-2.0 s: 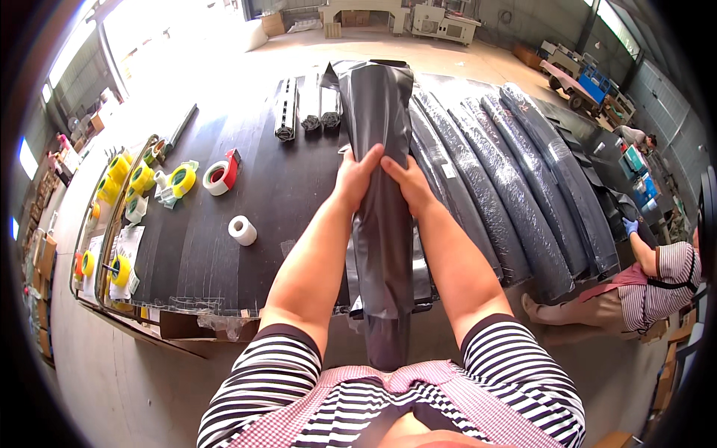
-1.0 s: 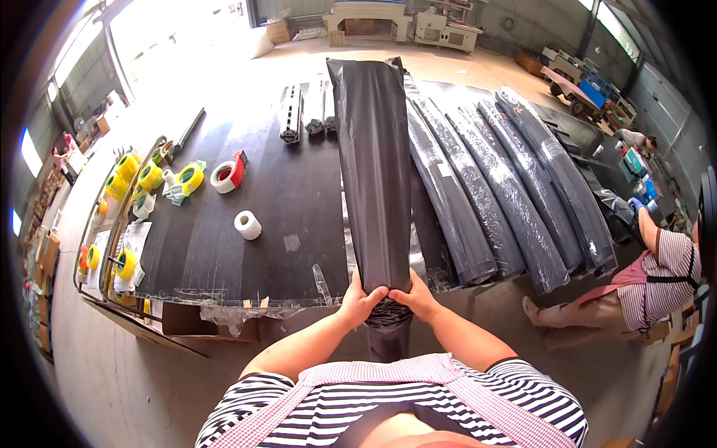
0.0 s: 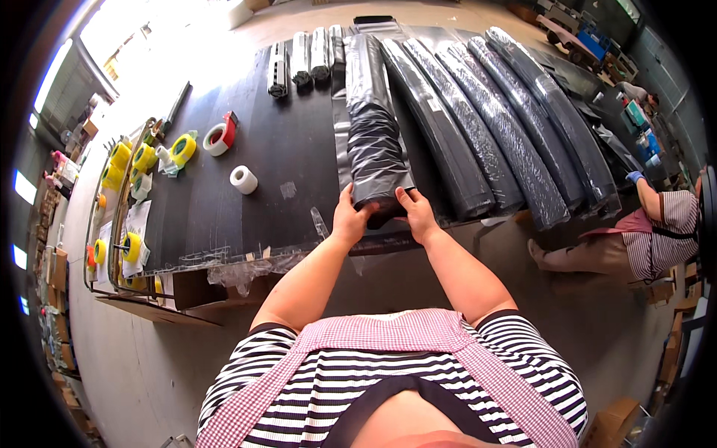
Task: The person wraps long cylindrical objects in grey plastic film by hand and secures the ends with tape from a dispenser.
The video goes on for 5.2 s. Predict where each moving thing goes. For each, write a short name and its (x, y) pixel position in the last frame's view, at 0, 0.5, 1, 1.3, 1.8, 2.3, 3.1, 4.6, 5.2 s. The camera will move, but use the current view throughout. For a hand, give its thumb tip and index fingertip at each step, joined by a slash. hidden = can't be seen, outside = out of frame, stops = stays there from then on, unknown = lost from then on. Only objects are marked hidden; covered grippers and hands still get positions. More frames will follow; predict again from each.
long roll in grey plastic sleeve: (370, 112) (381, 159) (382, 166) (384, 159) (377, 148) (374, 137) (373, 132) (367, 118) (265, 131)
left hand: (377, 206)/(354, 186) (353, 264)/(346, 256) (413, 262)/(415, 258) (345, 287)/(344, 290) (339, 244)/(350, 236) (359, 235)/(362, 229) (352, 207)/(349, 194) (389, 196)/(359, 177) (303, 233)/(272, 204)
right hand: (399, 193)/(397, 193) (414, 260)/(415, 264) (421, 265)/(419, 263) (422, 267)/(415, 269) (417, 235)/(410, 230) (406, 227)/(401, 219) (419, 197)/(423, 197) (376, 145)/(383, 149) (286, 184)/(298, 168)

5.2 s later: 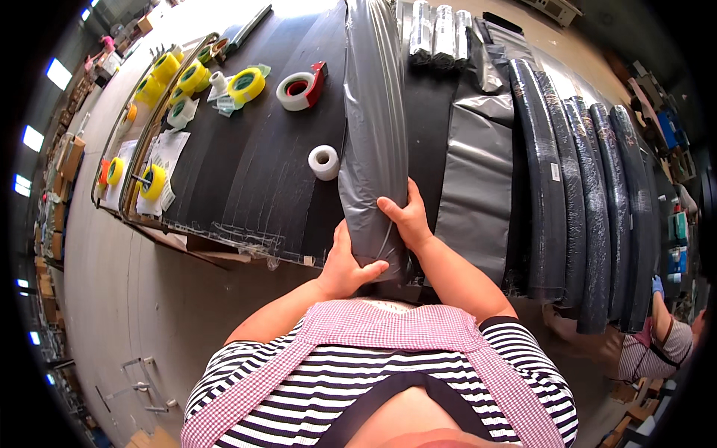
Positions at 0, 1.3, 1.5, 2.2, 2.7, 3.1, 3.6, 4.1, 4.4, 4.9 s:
red tape dispenser: (301, 88) (301, 88) (301, 88) (305, 68) (272, 50) (435, 133) (544, 335) (588, 369) (615, 361) (643, 307)
small white film roll: (324, 162) (287, 89) (301, 91) stops
left hand: (384, 266)/(354, 214) (299, 92)/(272, 82) (307, 99)/(291, 85) (319, 74)/(308, 68) (271, 58)/(272, 55) (419, 159)/(433, 135) (558, 310)/(563, 299) (610, 325)/(608, 326) (642, 253)/(640, 252) (637, 240)/(637, 231)
right hand: (380, 200)/(394, 177) (433, 260)/(448, 231) (502, 279)/(518, 262) (490, 287)/(498, 272) (475, 286)/(484, 269) (420, 209)/(474, 168) (520, 341)/(565, 339) (564, 384)/(591, 374) (596, 376)/(618, 360) (634, 308)/(639, 305)

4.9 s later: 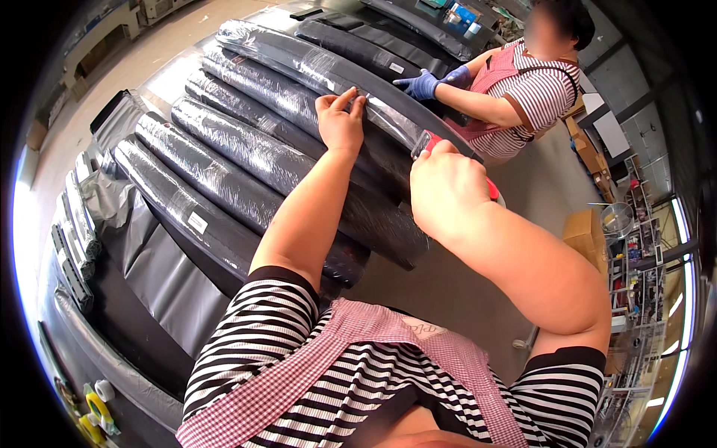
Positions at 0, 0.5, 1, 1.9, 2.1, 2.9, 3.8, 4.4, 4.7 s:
long roll in grey plastic sleeve: (110, 370) (110, 370) (110, 370) (110, 370) (110, 370) (110, 370) (125, 391) (121, 391) (136, 407)
red tape dispenser: (448, 162) (450, 185) (460, 140) (524, 311) (520, 305) (418, 342) (76, 367) (83, 362) (83, 374)
left hand: (363, 99)/(354, 90) (400, 112)/(400, 86) (439, 140)/(428, 100) (401, 94)/(353, 79) (429, 115)/(379, 98) (395, 382)/(393, 344) (74, 371)/(76, 367) (82, 354)/(83, 364) (120, 365)/(105, 342)
right hand: (434, 184)/(440, 165) (422, 157)/(430, 149) (428, 120)/(445, 119) (564, 310)/(544, 274) (560, 300)/(538, 267) (452, 303)/(417, 300) (216, 434)/(190, 406) (206, 437)/(191, 394) (206, 443)/(190, 416)

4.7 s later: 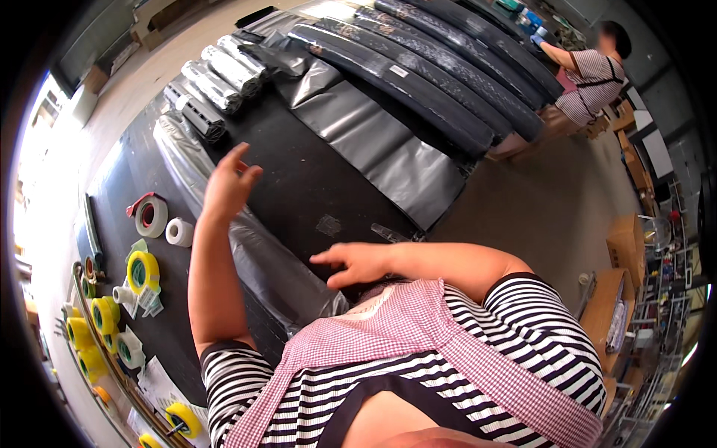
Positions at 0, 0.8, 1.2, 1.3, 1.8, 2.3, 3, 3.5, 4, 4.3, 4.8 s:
black roll with white label: (398, 81) (395, 79) (454, 152) (456, 158) (491, 183) (495, 206) (482, 232) (478, 215) (462, 186) (417, 168) (400, 140)
grey plastic sleeve: (364, 134) (360, 128) (358, 133) (361, 131) (362, 128) (353, 125) (376, 121) (373, 117) (373, 69) (332, 37) (343, 21)
left hand: (259, 169)/(247, 147) (425, 223)/(418, 211) (415, 220)/(414, 213) (415, 215)/(414, 210) (413, 213)/(412, 210) (409, 203)/(402, 200) (418, 180)/(417, 178) (430, 162)/(427, 160) (427, 115)/(425, 112) (373, 77)/(374, 77) (385, 74)/(385, 77)
right hand: (331, 288)/(314, 258) (454, 148)/(459, 106) (503, 218)/(497, 179) (497, 195)/(479, 175) (535, 206)/(503, 215) (547, 258)/(519, 238) (533, 277)/(529, 253) (524, 274)/(520, 241) (509, 250)/(496, 208) (470, 216)/(460, 169) (435, 125)/(431, 106)

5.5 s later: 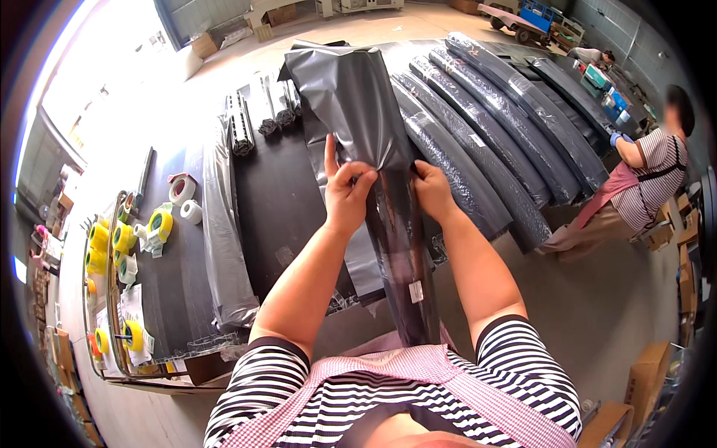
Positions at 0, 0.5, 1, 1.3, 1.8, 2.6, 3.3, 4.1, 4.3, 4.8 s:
black roll with white label: (392, 213) (400, 195) (400, 180) (405, 186) (406, 178) (387, 167) (362, 197) (367, 211) (382, 218) (377, 219)
grey plastic sleeve: (353, 106) (393, 138) (391, 152) (402, 158) (401, 150) (381, 149) (362, 197) (367, 211) (382, 218) (377, 219)
left hand: (369, 175)/(367, 176) (336, 149)/(338, 143) (405, 252)/(388, 221) (363, 151)/(379, 148) (416, 242)/(399, 211) (392, 235)/(370, 210) (378, 307)/(353, 285) (387, 280)/(389, 267) (398, 294)/(400, 282) (409, 309)/(410, 308)
right hand: (408, 173)/(403, 175) (453, 153)/(433, 145) (410, 254)/(417, 213) (451, 147)/(433, 134) (414, 263)/(423, 225) (408, 275)/(407, 242) (405, 292)/(408, 287) (413, 318)/(414, 321) (422, 312)/(420, 316) (427, 310)/(419, 309)

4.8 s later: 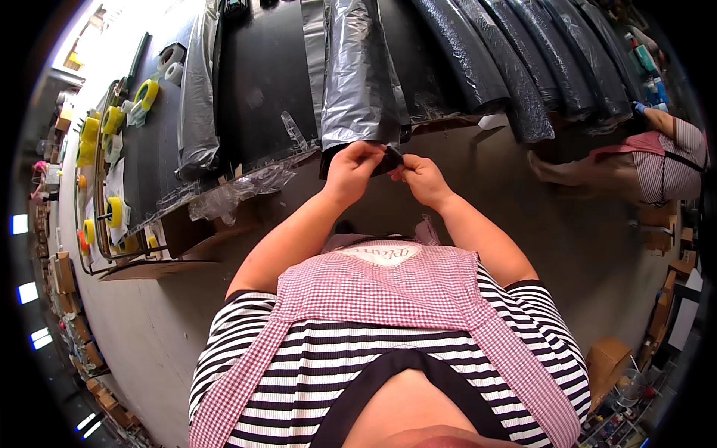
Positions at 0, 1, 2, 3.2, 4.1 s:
black roll with white label: (358, 62) (362, 34) (361, 35) (229, 51) (229, 55)
grey plastic sleeve: (358, 62) (362, 34) (361, 35) (229, 51) (229, 55)
grey plastic sleeve: (314, 50) (314, 50) (314, 50) (314, 50) (360, 32)
left hand: (376, 162)/(378, 161) (342, 121)/(343, 113) (331, 109)/(331, 106) (237, 118)/(204, 84) (357, 102)/(345, 88)
right hand: (399, 172)/(391, 171) (390, 113)/(399, 120) (388, 100)/(388, 94) (235, 87)/(256, 73) (398, 96)/(409, 92)

